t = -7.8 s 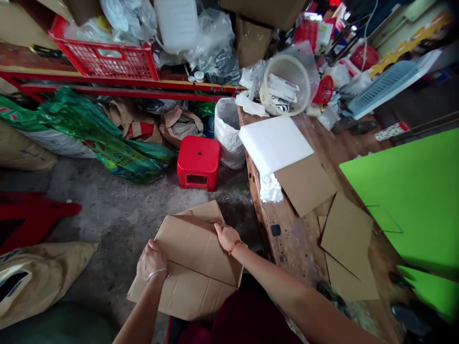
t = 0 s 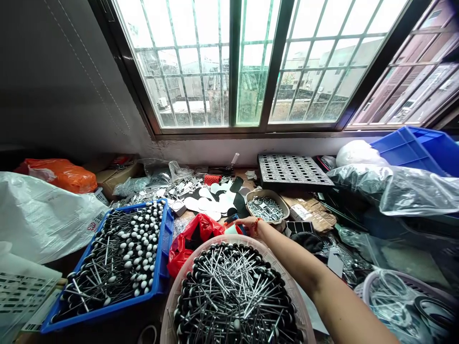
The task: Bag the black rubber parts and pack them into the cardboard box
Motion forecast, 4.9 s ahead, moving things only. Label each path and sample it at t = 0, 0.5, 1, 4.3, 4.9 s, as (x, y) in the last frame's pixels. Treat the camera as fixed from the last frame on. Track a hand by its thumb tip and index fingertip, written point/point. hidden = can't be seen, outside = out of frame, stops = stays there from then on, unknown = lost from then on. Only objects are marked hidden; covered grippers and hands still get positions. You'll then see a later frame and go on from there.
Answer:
orange and blue tape dispenser: (234, 228) (237, 213) (302, 308) hidden hidden
right hand: (237, 217)/(239, 221) (240, 202)/(238, 203) (317, 288)/(293, 264) unknown

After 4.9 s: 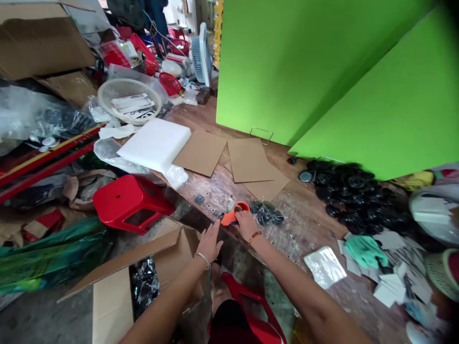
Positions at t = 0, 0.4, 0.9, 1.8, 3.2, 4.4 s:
brown cardboard box: (147, 287) (147, 287) (152, 293) (163, 283) (160, 293) (149, 298)
left hand: (220, 242)/(220, 222) (213, 234)/(213, 236) unknown
right hand: (233, 222)/(234, 217) (234, 216)/(235, 207) (184, 269)/(181, 271) (155, 290)/(137, 289) unknown

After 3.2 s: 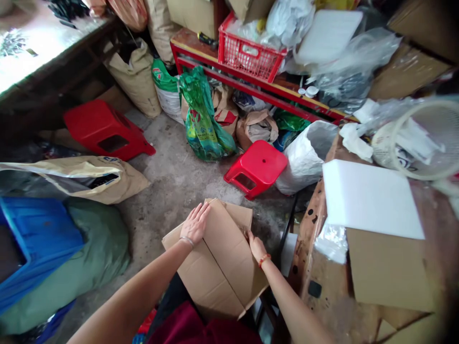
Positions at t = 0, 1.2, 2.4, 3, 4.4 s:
brown cardboard box: (214, 260) (212, 257) (212, 251) (212, 248) (204, 236)
orange and blue tape dispenser: hidden hidden outside (319, 328) (203, 256)
left hand: (203, 218)/(211, 206) (220, 243)/(228, 227) (222, 242)/(229, 227) (223, 243)/(231, 229) (193, 204)/(193, 207)

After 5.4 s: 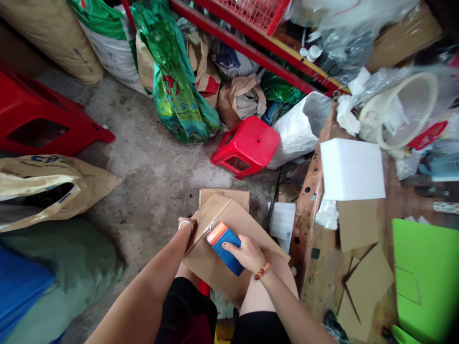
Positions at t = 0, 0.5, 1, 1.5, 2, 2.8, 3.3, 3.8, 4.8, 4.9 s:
brown cardboard box: (228, 247) (228, 247) (228, 247) (231, 255) (243, 262) (251, 259) (252, 255) stops
orange and blue tape dispenser: (227, 247) (227, 244) (234, 251) (241, 250) (241, 247) (301, 309) (274, 283) (270, 284) (280, 332) (277, 326)
right hand: (224, 242)/(232, 248) (226, 240)/(233, 246) (234, 251)/(241, 256) (236, 246)/(246, 252) (241, 250)/(249, 253) (298, 305)/(298, 304) (275, 282)/(276, 282) (271, 287)/(271, 287) outside/(276, 331) (279, 343)/(273, 331)

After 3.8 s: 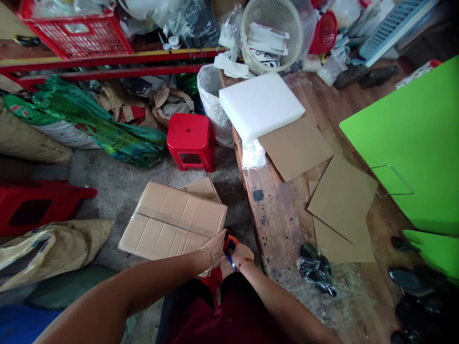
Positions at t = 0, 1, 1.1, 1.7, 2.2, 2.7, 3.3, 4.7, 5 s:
brown cardboard box: (174, 225) (174, 225) (174, 225) (173, 226) (171, 224) (188, 218) (178, 217) (183, 221) (180, 224)
orange and blue tape dispenser: (231, 247) (190, 276) (188, 272) (217, 246) (221, 235) (199, 298) (199, 311) (213, 339) (221, 326)
left hand: (234, 245)/(232, 244) (196, 245)/(190, 255) (195, 235)/(188, 255) (230, 197)/(227, 197) (228, 200)/(223, 197) (230, 204)/(222, 198) (230, 203)/(222, 195) (235, 212)/(235, 203) (224, 241)/(224, 231)
right hand: (230, 249)/(234, 251) (184, 286)/(191, 278) (182, 285)/(189, 279) (219, 243)/(216, 249) (224, 228)/(223, 238) (199, 310)/(203, 309) (199, 315)/(202, 316) (212, 339)/outside (221, 327)/(215, 332)

